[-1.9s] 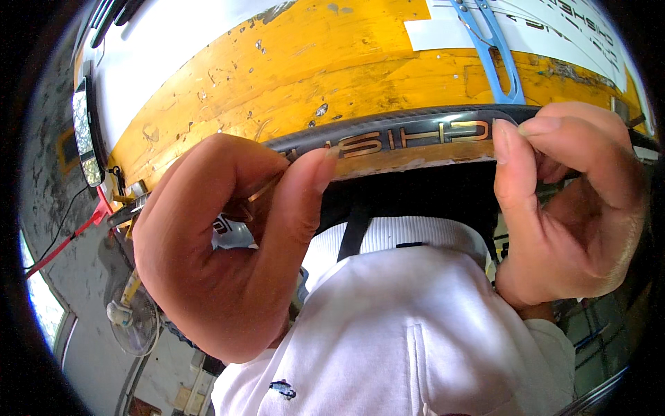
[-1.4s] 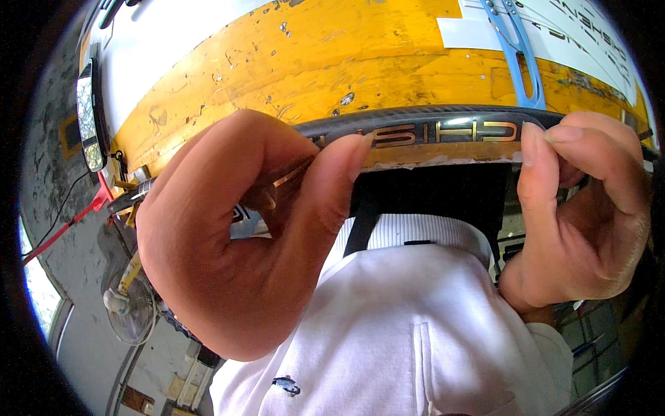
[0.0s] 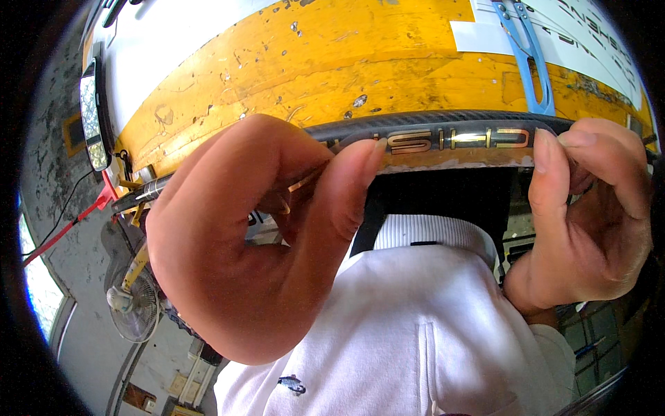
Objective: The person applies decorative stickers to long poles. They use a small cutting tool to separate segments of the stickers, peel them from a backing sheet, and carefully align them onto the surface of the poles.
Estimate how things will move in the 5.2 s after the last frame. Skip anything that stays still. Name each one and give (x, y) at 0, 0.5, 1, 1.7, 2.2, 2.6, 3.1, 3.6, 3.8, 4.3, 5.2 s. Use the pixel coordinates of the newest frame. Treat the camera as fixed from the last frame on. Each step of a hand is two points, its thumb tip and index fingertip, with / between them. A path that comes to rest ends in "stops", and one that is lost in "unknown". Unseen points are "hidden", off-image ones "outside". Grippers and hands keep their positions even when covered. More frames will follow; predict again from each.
clear sticker strip with gold lettering: (428, 141) (429, 143) (431, 140) (426, 145) (425, 145) (420, 141) (421, 137) (424, 134) (406, 136) (399, 140) (407, 139)
left hand: (360, 151)/(323, 188) (363, 150)/(324, 188) (359, 147)/(318, 182) (336, 149)/(309, 187) (334, 150)/(308, 187) (336, 143)/(316, 178) (345, 140)/(316, 178) (348, 147)/(316, 180) (319, 154)/(290, 183) (299, 148)/(275, 180) (313, 136)/(290, 172)
right hand: (538, 142)/(575, 127) (543, 147)/(577, 132) (537, 147)/(571, 133) (531, 156)/(567, 135) (528, 150)/(564, 137) (511, 182)/(498, 131) (498, 193)/(504, 131) (541, 174)/(534, 119) (543, 170)/(535, 118) (541, 164)/(539, 116) (546, 165)/(547, 116)

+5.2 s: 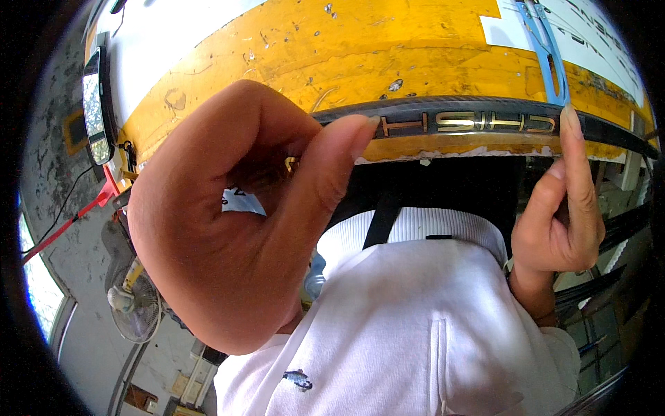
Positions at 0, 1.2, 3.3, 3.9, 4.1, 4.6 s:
clear sticker strip with gold lettering: (439, 124) (436, 123) (406, 123) (411, 127) stops
left hand: (345, 117)/(319, 154) (378, 143)/(340, 167) (288, 144)/(273, 168) (305, 135)/(280, 168) (303, 131)/(278, 168) (300, 137)/(276, 169)
right hand: (562, 156)/(563, 107) (552, 163)/(554, 112) (508, 158)/(487, 100) (511, 160)/(490, 102) (510, 159)/(485, 97) (513, 157)/(484, 97)

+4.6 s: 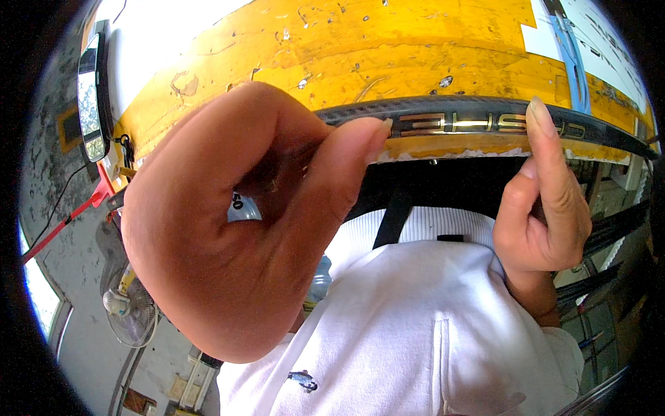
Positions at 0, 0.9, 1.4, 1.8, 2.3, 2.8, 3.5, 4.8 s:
clear sticker strip with gold lettering: (457, 125) (445, 116) (435, 115) (406, 120) (421, 120) (420, 119) (423, 122) (427, 120)
left hand: (341, 128)/(314, 163) (356, 116)/(334, 145) (353, 127)/(315, 152) (295, 154)/(263, 176) (286, 132)/(266, 171) (296, 134)/(279, 165) (302, 124)/(272, 168) (311, 158)/(273, 167)
right hand: (538, 159)/(519, 101) (495, 163)/(493, 95) (506, 156)/(514, 90) (511, 156)/(523, 85) (506, 156)/(520, 84) (484, 153)/(479, 87) (517, 164)/(539, 99) unknown

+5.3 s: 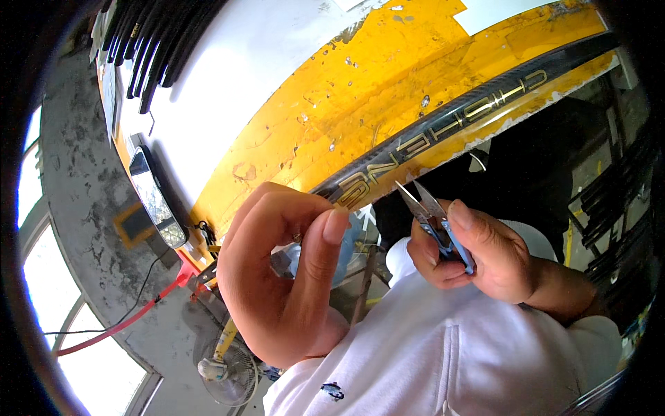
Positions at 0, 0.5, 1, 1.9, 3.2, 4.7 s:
clear sticker strip with gold lettering: (414, 152) (407, 153) (400, 160) (388, 173) (323, 206) (300, 266)
blue thread snips: (439, 227) (435, 228) (418, 206) (412, 198) (514, 165) hidden
left hand: (331, 201)/(325, 220) (336, 211)/(320, 224) (329, 213)/(317, 227) (331, 217)/(312, 231) (266, 243)/(282, 228) (260, 302)/(277, 276)
right hand: (461, 193)/(436, 261) (448, 197)/(444, 268) (449, 167)/(419, 246) (444, 157)/(418, 249) (497, 159)/(485, 80) unknown

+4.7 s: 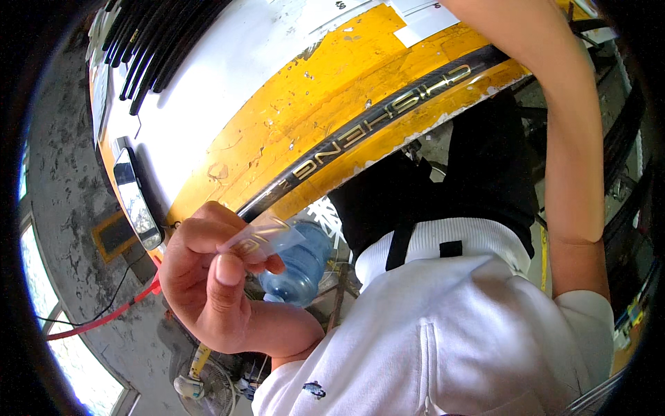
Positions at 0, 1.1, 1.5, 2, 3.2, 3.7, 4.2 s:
clear sticker strip with gold lettering: (260, 237) (368, 233) (348, 221) (312, 185) (310, 173) stops
left hand: (223, 261)/(241, 251) (350, 251)/(327, 223) (307, 242)/(300, 245) (267, 203)/(272, 218) (279, 195)/(277, 222) stops
right hand: outside (427, 256)/(435, 243) (415, 210)/(425, 194) (371, 157)/(380, 154) (371, 146)/(361, 144) stops

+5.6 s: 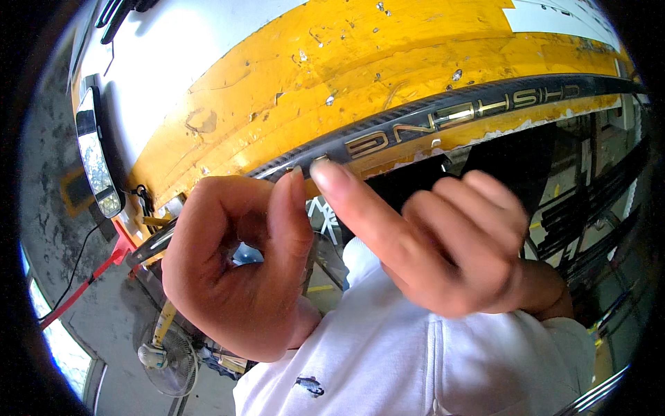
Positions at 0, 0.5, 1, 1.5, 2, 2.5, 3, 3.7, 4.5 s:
clear sticker strip with gold lettering: (353, 152) (345, 149) (341, 150) (339, 155) (339, 166) (346, 156) (349, 155) (353, 154) (356, 151)
left hand: (277, 172)/(274, 207) (289, 177)/(277, 211) (282, 170)/(273, 210) (272, 175)/(271, 201) (274, 207)/(279, 239) (276, 185)/(262, 211) (278, 189)/(265, 216) (277, 188)/(269, 210) (284, 185)/(274, 208)
right hand: (415, 205)/(350, 174) (410, 193)/(335, 164) (514, 142)/(532, 88) (519, 137)/(527, 77) (529, 131)/(533, 84) (530, 140)/(537, 89) (532, 132)/(543, 85) (540, 134)/(550, 87) (525, 142)/(530, 95)

